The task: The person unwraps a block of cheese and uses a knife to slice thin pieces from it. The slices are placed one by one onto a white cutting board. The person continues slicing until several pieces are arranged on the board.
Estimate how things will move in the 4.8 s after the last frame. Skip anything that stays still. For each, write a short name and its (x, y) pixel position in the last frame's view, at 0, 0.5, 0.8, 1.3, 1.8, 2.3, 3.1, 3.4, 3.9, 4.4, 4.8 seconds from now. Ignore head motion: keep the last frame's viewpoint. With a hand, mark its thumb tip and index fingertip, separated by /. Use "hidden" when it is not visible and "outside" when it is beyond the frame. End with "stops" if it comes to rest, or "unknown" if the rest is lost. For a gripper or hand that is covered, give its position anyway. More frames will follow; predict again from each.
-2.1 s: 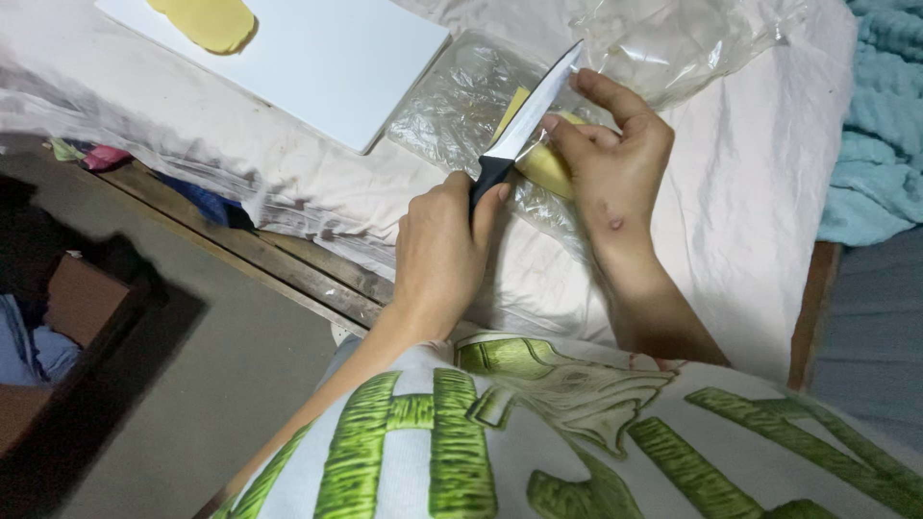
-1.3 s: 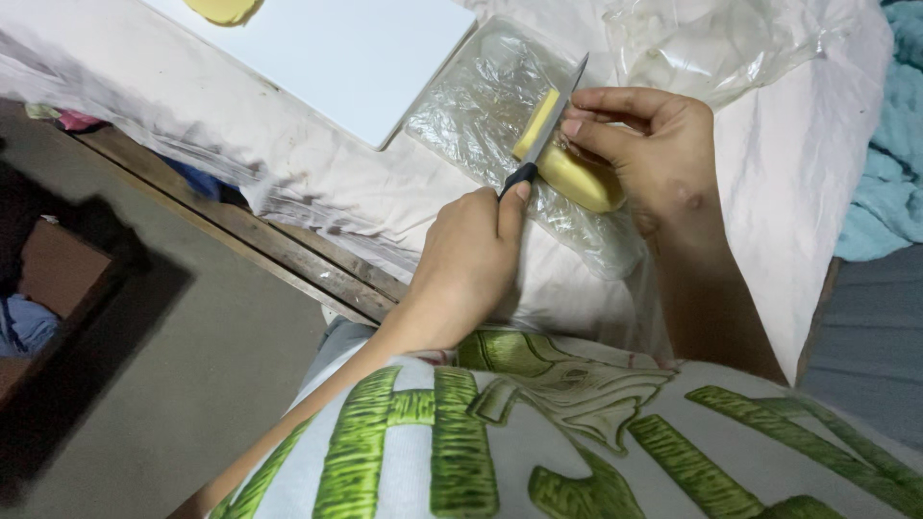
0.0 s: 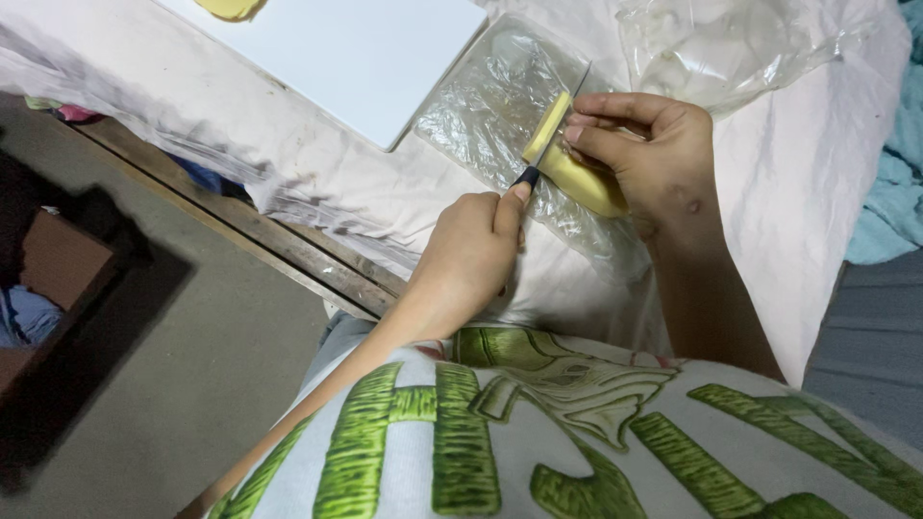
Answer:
black-handled knife: (538, 161) (532, 174) (529, 177) (524, 180) (522, 185) (513, 185) (451, 188) (383, 183) (350, 168) (369, 133) (411, 129)
thin cheese slice: hidden hidden hidden hidden (549, 133) (543, 133) (468, 72) (352, 43) (301, 35) (287, 24) (287, 24)
small clear plastic strip: hidden hidden hidden hidden hidden hidden (527, 91) (442, 84) (409, 106) (417, 56) (475, 51)
left hand: (522, 186)/(512, 248) (519, 194)/(512, 258) (516, 195)/(508, 258) (513, 193)/(502, 263) (510, 199)/(489, 273) (498, 195)/(488, 258) (421, 206)/(418, 269) (354, 207)/(357, 269) (318, 192)/(324, 256) (350, 173)/(339, 226) (406, 182)/(371, 209)
right hand: (573, 130)/(576, 102) (568, 140)/(573, 115) (566, 137)/(574, 118) (569, 135)/(575, 117) (577, 78)/(566, 61) (556, 103)/(537, 108) (472, 34)/(468, 51) outside/(358, 20) (299, 16)/(305, 5) outside (511, 4)/(495, 8)

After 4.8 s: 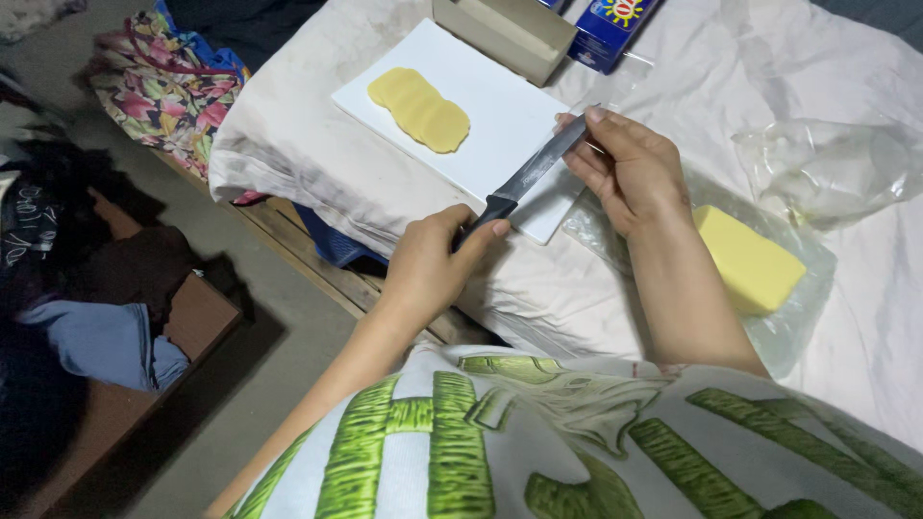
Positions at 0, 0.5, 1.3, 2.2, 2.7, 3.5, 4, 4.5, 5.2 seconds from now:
black-handled knife: (513, 190) (548, 191) (588, 200) (616, 214) (619, 222) (625, 233) (626, 232) (627, 232) (623, 242)
small clear plastic strip: (565, 143) (584, 159) (627, 172) (663, 192) (659, 202) (646, 211) (647, 210) (645, 210) hidden
left hand: (505, 226)/(472, 247) (541, 232)/(502, 237) (582, 234)/(543, 240) (606, 243)/(571, 260) (611, 251)/(580, 270) (610, 251)/(591, 298) (611, 250)/(590, 292) (609, 250)/(590, 297) (608, 256)/(591, 310)
right hand: (597, 113)/(584, 115) (603, 145)/(604, 152) (643, 178)/(638, 186) (680, 202)/(663, 218) (669, 213)/(675, 191) (655, 200)/(659, 189) (657, 200)/(661, 187) (657, 200)/(660, 187) (657, 206)/(659, 194)

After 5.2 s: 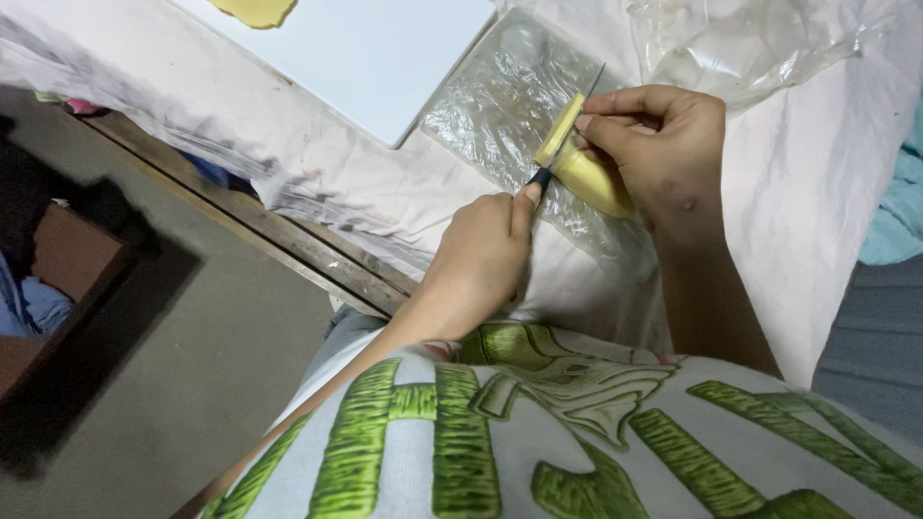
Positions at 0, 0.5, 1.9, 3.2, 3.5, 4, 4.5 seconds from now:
black-handled knife: (548, 167) (543, 178) (528, 172) (346, 140) (346, 114) (418, 95) (515, 116)
thin cheese slice: hidden (561, 134) (560, 120) (333, 51) (316, 8) stops
small clear plastic strip: hidden hidden hidden hidden hidden (468, 46) (572, 73)
left hand: (531, 188)/(516, 252) (531, 192)/(515, 268) (513, 191)/(480, 236) (329, 172)/(307, 208) (336, 157)/(306, 192) (416, 146)/(368, 161) (508, 160)/(461, 171)
right hand: (586, 119)/(588, 102) (586, 125)/(593, 112) (576, 127)/(547, 113) (346, 52)/(331, 7) outside (499, 24)/(487, 40) (600, 74)/(579, 86)

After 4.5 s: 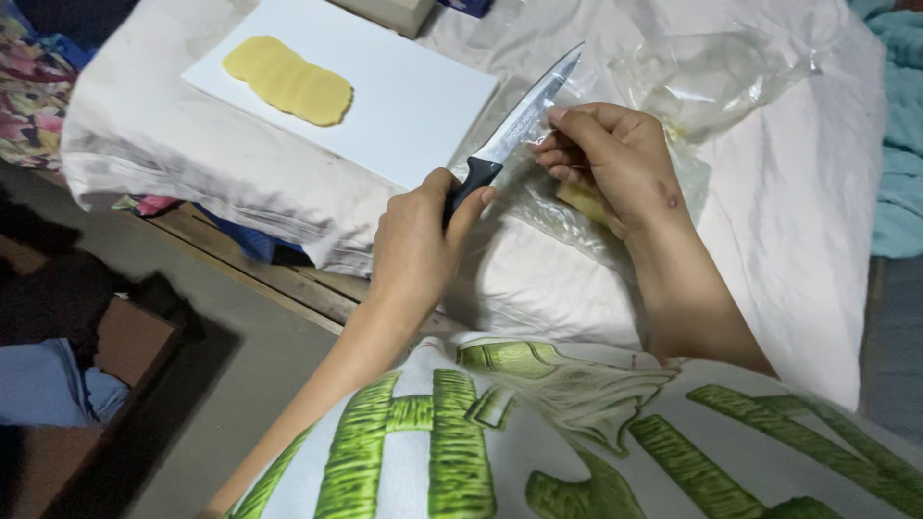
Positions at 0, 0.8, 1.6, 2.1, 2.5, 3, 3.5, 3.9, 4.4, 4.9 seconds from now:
black-handled knife: (493, 154) (539, 186) (539, 187) (545, 196) (546, 199) (545, 202) (544, 209) (540, 213) (539, 213) (526, 216)
small clear plastic strip: (539, 115) (560, 162) (557, 161) (563, 167) (564, 171) (563, 171) (563, 172) (562, 176) hidden hidden
left hand: (490, 191)/(453, 205) (531, 210)/(512, 250) (528, 211)/(513, 252) (531, 215)/(519, 260) (531, 220)/(521, 267) (533, 221)/(522, 268) (531, 229)/(521, 272) (528, 230)/(521, 277) (529, 225)/(519, 291) (522, 230)/(506, 271)
right hand: (563, 114)/(548, 125) (579, 138)/(568, 154) (579, 140)/(563, 158) (587, 145)/(573, 165) (588, 150)/(573, 168) (587, 152)/(571, 171) (582, 158)/(574, 183) (574, 166)/(568, 189) (578, 165)/(574, 189) (589, 109)/(576, 100)

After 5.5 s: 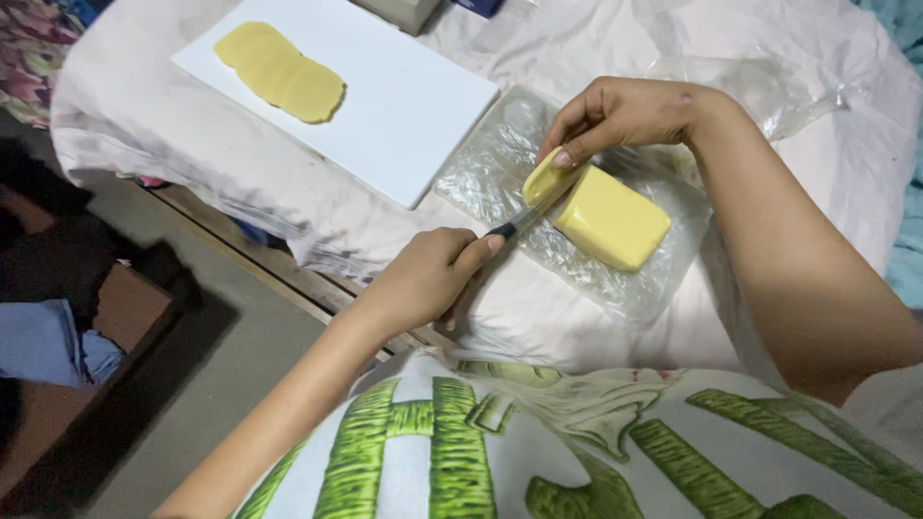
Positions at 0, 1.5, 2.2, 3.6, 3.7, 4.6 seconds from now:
black-handled knife: (516, 223) (318, 152) (326, 128) (567, 212) stops
thin cheese slice: (547, 177) (340, 94) (356, 107) stops
small clear plastic strip: hidden (355, 112) (351, 94) (595, 183) (594, 184) (588, 187)
left hand: (498, 240)/(472, 288) (309, 183)/(286, 205) (325, 167)/(298, 187) (553, 233)/(531, 280) (553, 234)/(532, 279) (550, 231)/(533, 291)
right hand: (561, 165)/(540, 161) (353, 87)/(358, 80) (428, 55)/(432, 90) (617, 164)/(598, 186) (614, 166)/(596, 187) (610, 168)/(591, 188)

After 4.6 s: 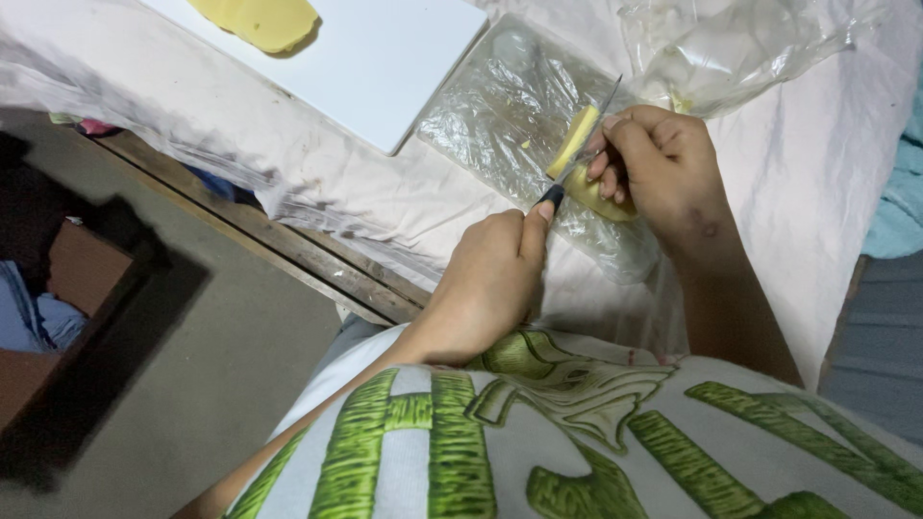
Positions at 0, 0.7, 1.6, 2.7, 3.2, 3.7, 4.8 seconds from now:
black-handled knife: (561, 185) (557, 195) (550, 203) (536, 214) (429, 213) (278, 187) (281, 98)
thin cheese slice: hidden hidden (573, 146) (554, 149) (508, 82) (412, 96) (174, 54)
left hand: (546, 205)/(525, 272) (544, 212)/(531, 276) (542, 216)/(526, 295) (519, 227)/(495, 292) (402, 235)/(415, 301) (254, 214)/(299, 277) (258, 130)/(291, 197)
right hand: (616, 124)/(593, 149) (608, 137)/(593, 165) (598, 138)/(596, 172) (560, 115)/(554, 123) (523, 36)/(524, 54) (438, 49)/(430, 59) (528, 141)/(557, 61)

